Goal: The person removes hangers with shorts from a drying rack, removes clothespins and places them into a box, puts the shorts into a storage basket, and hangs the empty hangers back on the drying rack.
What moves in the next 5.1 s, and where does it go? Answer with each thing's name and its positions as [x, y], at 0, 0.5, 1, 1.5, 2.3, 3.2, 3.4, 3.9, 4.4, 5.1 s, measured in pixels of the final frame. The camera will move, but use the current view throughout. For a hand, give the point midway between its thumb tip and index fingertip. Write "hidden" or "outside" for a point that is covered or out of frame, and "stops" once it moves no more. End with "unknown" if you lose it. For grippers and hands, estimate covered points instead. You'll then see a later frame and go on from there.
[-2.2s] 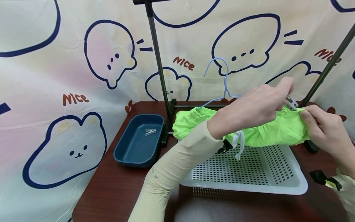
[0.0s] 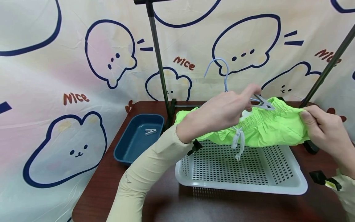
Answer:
white clothespin: [265, 104] [251, 105] [239, 106] [226, 106] [209, 105] [190, 105] [184, 104] [174, 103] [163, 105] [152, 119]
left hand: [244, 102] [234, 103] [225, 105] [213, 104] [196, 106] [178, 106] [173, 105] [163, 106] [152, 108] [142, 121]

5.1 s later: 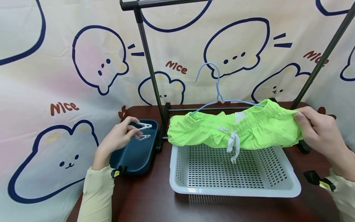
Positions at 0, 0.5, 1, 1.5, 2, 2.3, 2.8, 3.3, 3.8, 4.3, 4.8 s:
white clothespin: [144, 126] [141, 135] [141, 137] [139, 143] [139, 146] [139, 150] [139, 150] [139, 150] [139, 150] [139, 150] hidden
left hand: [135, 127] [132, 133] [133, 136] [133, 140] [133, 145] [134, 142] [141, 131] [154, 122] [159, 119] [167, 115] [174, 119]

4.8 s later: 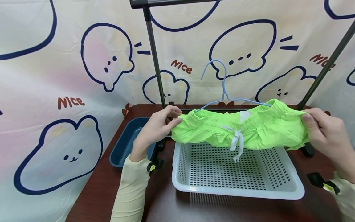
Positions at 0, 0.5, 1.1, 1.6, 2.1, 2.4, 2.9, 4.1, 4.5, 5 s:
neon green shorts: [242, 131] [243, 131] [241, 131] [241, 132] [240, 134] [239, 135] [238, 137] [238, 140] stops
light blue wire hanger: [225, 94] [225, 93] [224, 95] [223, 96] [219, 101] [217, 102] [213, 105] [210, 111] [209, 113] [207, 115]
left hand: [177, 117] [179, 122] [178, 125] [180, 125] [181, 127] [182, 126] [183, 126] [186, 129] stops
right hand: [297, 114] [298, 114] [296, 115] [295, 116] [291, 118] [291, 120] [289, 125] [285, 131] [284, 133] [281, 134]

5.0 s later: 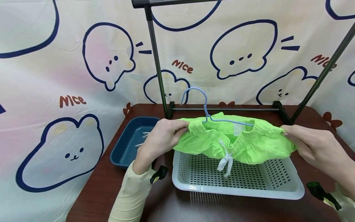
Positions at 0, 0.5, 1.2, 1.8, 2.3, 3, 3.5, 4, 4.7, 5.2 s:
neon green shorts: [236, 142] [235, 143] [235, 141] [235, 138] [235, 134] [235, 131] [236, 129] [237, 129] [237, 132] [237, 137]
light blue wire hanger: [207, 115] [206, 115] [203, 114] [200, 113] [197, 110] [194, 108] [194, 107] [193, 106] [199, 108] [206, 110]
left hand: [187, 131] [188, 130] [185, 129] [183, 126] [181, 124] [179, 124] [178, 122] [177, 121] [181, 124] [187, 125]
right hand: [281, 135] [280, 138] [284, 133] [287, 126] [291, 120] [295, 118] [299, 116] [299, 115] [298, 120] [292, 130]

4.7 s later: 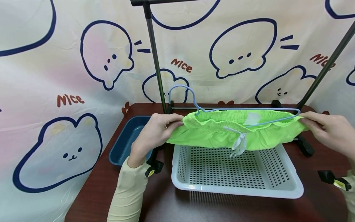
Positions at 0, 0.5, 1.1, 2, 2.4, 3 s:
neon green shorts: [237, 131] [237, 136] [235, 139] [233, 145] stops
light blue wire hanger: [199, 108] [206, 109] [211, 110] [218, 114] [220, 115] [224, 117]
left hand: [181, 123] [187, 125] [191, 127] [195, 130] [196, 131] [198, 133]
right hand: [297, 120] [291, 129] [281, 136] [296, 119] [291, 116] [280, 131]

